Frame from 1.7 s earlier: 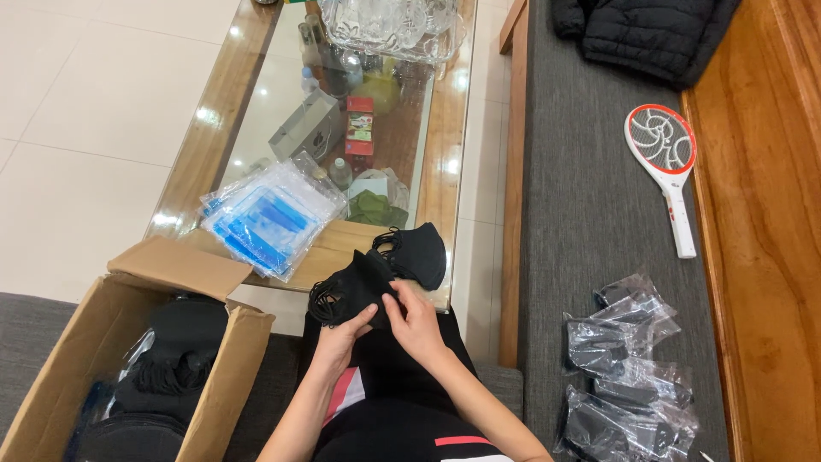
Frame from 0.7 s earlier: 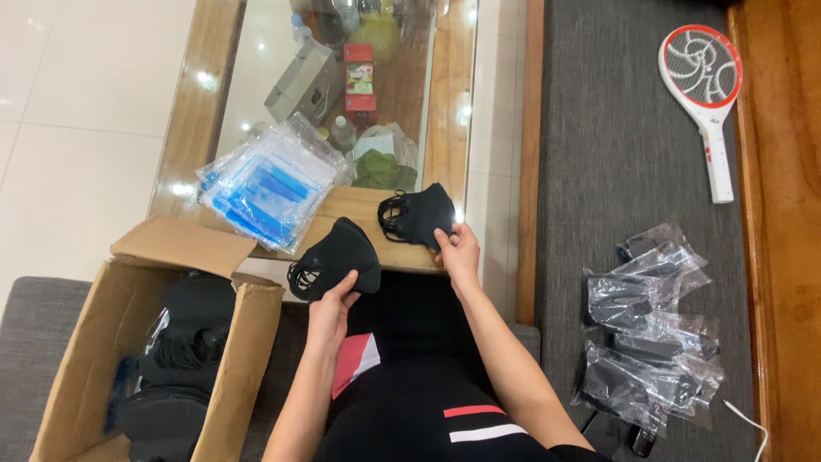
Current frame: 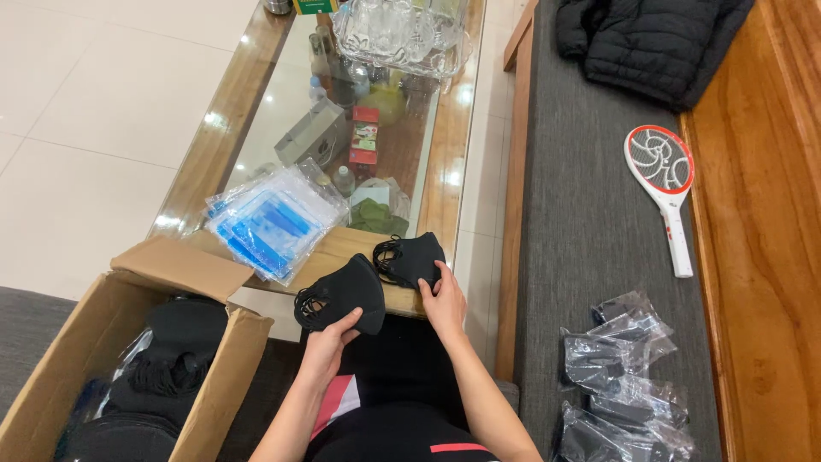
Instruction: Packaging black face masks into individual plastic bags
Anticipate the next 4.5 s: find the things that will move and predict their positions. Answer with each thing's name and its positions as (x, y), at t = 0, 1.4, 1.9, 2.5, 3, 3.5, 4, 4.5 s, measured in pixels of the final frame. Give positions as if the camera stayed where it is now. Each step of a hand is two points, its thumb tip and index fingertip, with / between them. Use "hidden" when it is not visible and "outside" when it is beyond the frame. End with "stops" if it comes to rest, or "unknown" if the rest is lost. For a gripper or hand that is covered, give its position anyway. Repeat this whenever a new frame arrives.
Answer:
stack of black face masks: (343, 296) (368, 315) (367, 317) (343, 295) (340, 308) (320, 298) (330, 297) (336, 296)
black face mask: hidden hidden hidden hidden (360, 289) (414, 261) stops
left hand: (364, 310)/(345, 302) (384, 328)/(376, 313) (383, 328)/(377, 316) (365, 307)/(352, 300) (374, 311)/(356, 301) (342, 304)/(328, 299) (353, 305)/(336, 302) (353, 308)/(342, 294)
right hand: (420, 282)/(435, 264) (398, 291)/(395, 274) (391, 292)/(395, 301) (376, 315)/(368, 307) (389, 302)/(390, 293) (431, 280)/(432, 281) (434, 283)/(446, 282) (425, 282)/(436, 264)

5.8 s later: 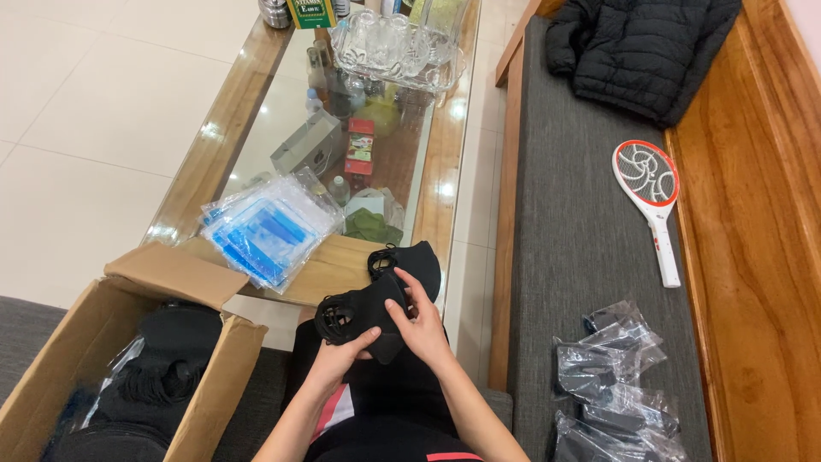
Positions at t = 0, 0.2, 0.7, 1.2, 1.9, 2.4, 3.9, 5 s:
stack of black face masks: (362, 314) (363, 319) (357, 319) (339, 303) (314, 305) (322, 305) (359, 313) (361, 325)
black face mask: hidden hidden hidden (353, 293) (410, 265) stops
left hand: (378, 330)/(369, 313) (379, 334)/(371, 320) (373, 329)/(364, 317) (361, 320)/(351, 308) (335, 309)/(323, 310) (343, 313)/(329, 309) (375, 326)/(369, 307) (377, 339)/(370, 325)
right hand: (390, 302)/(395, 271) (392, 299)/(389, 281) (384, 307)/(385, 300) (373, 319)/(367, 314) (417, 289)/(418, 285) (426, 291)/(433, 283) (382, 306)/(389, 275) (392, 300)/(386, 299)

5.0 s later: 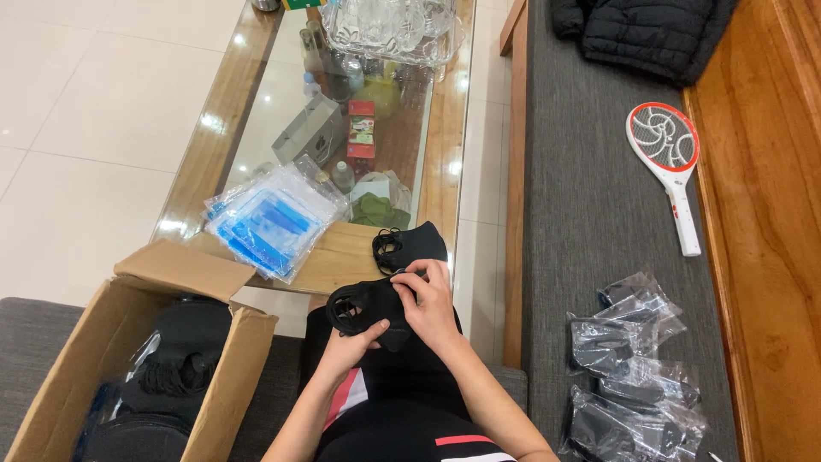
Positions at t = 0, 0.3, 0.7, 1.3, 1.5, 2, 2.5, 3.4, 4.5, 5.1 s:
stack of black face masks: (368, 309) (368, 310) (368, 311) (348, 289) (345, 295) (324, 290) (329, 290) (349, 290) (374, 311) (347, 295)
black face mask: hidden hidden hidden hidden (363, 279) (402, 249) (414, 251) stops
left hand: (386, 322)/(379, 308) (387, 322)/(379, 311) (391, 322)/(377, 313) (372, 297)/(359, 293) (379, 296)/(364, 291) (344, 296)/(330, 294) (350, 298)/(340, 299) (366, 307)/(357, 290) (390, 324)/(383, 309) (368, 302)/(359, 293)
right hand: (397, 283)/(391, 282) (398, 283)/(391, 277) (395, 284)/(392, 282) (379, 307)/(371, 300) (388, 301)/(387, 289) (421, 268)/(423, 264) (433, 266)/(438, 260) (429, 264)/(431, 255) (403, 285)/(400, 284) (384, 305)/(385, 294)

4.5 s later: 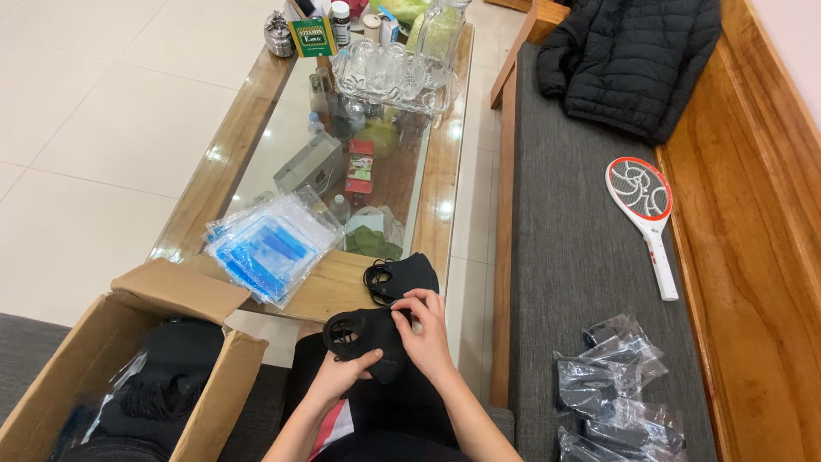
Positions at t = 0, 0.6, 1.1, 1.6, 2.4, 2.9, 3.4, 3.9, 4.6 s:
stack of black face masks: (366, 338) (340, 320) (343, 324) (305, 321) (319, 318) (330, 317) (343, 318) (358, 326) (362, 342)
black face mask: hidden (355, 309) (361, 304) (398, 279) (407, 280) (402, 281) (409, 279) stops
left hand: (380, 352)/(374, 337) (360, 329)/(351, 320) (367, 337)/(355, 319) (327, 329)/(313, 325) (340, 330)/(328, 318) (348, 332)/(335, 316) (360, 333)/(352, 317) (373, 343)/(364, 325) (376, 355)/(372, 343)
right hand: (396, 312)/(393, 310) (376, 331)/(377, 320) (388, 323)/(390, 320) (410, 305)/(412, 299) (421, 295)/(438, 279) (413, 300)/(422, 280) (401, 300)/(406, 281) (383, 327)/(389, 288) (392, 312)/(390, 310)

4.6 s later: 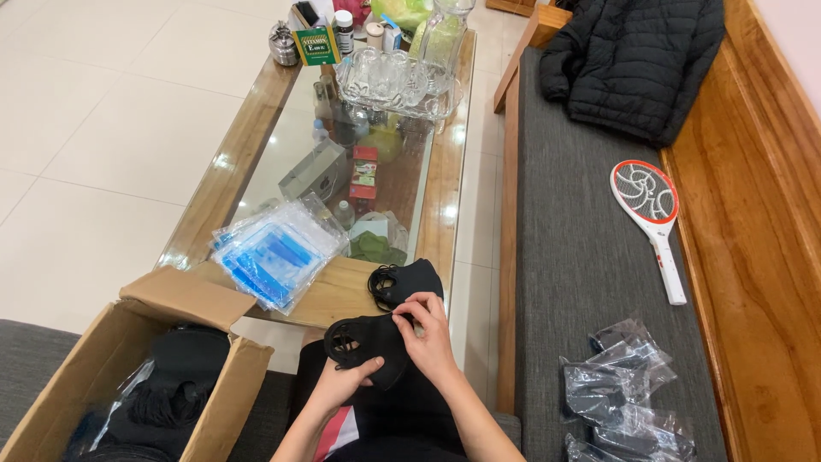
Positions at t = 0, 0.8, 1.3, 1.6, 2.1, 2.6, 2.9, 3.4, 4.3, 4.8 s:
stack of black face masks: (367, 345) (364, 346) (353, 309) (353, 309) (351, 313) (329, 321) (308, 321) (322, 321) (354, 322) (357, 328)
black face mask: hidden hidden hidden hidden (364, 303) (369, 315) (409, 287) stops
left hand: (381, 358)/(377, 347) (379, 360)/(373, 348) (370, 316)/(362, 311) (370, 318)/(359, 310) (368, 323)/(358, 317) (359, 334)/(349, 328) (331, 328)/(318, 324) (347, 328)/(338, 331) (371, 341)/(359, 322) (376, 339)/(369, 324)
right hand: (397, 315)/(395, 314) (396, 317)/(391, 317) (407, 315)/(401, 304) (400, 317)/(395, 297) (384, 328)/(379, 318) (394, 319)/(396, 310) (427, 303)/(429, 302) (433, 303)/(440, 301) (403, 308)/(407, 284) (391, 325)/(398, 292)

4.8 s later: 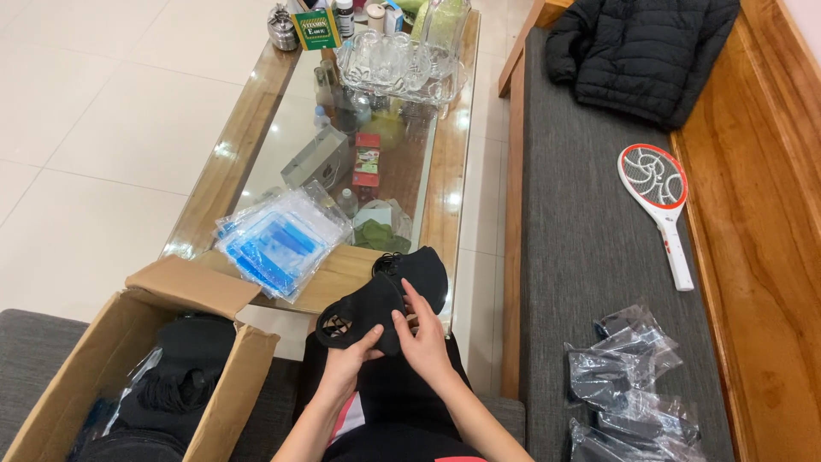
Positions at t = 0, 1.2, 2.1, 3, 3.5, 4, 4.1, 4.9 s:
stack of black face masks: (362, 316) (357, 317) (352, 313) (333, 313) (339, 316) (368, 317) (372, 317) (373, 332)
black face mask: hidden hidden (369, 297) (413, 276) stops
left hand: (381, 327)/(373, 312) (376, 326)/(368, 312) (378, 329)/(368, 313) (354, 322)/(343, 324) (356, 327)/(339, 311) (384, 328)/(376, 312) (387, 330)/(379, 313) (389, 343)/(386, 331)
right hand: (396, 313)/(402, 281) (395, 319)/(397, 294) (391, 316)/(394, 311) (435, 293)/(436, 290) (432, 292)/(443, 280) (396, 307)/(398, 283) (395, 312)/(402, 285) (406, 308)/(405, 302)

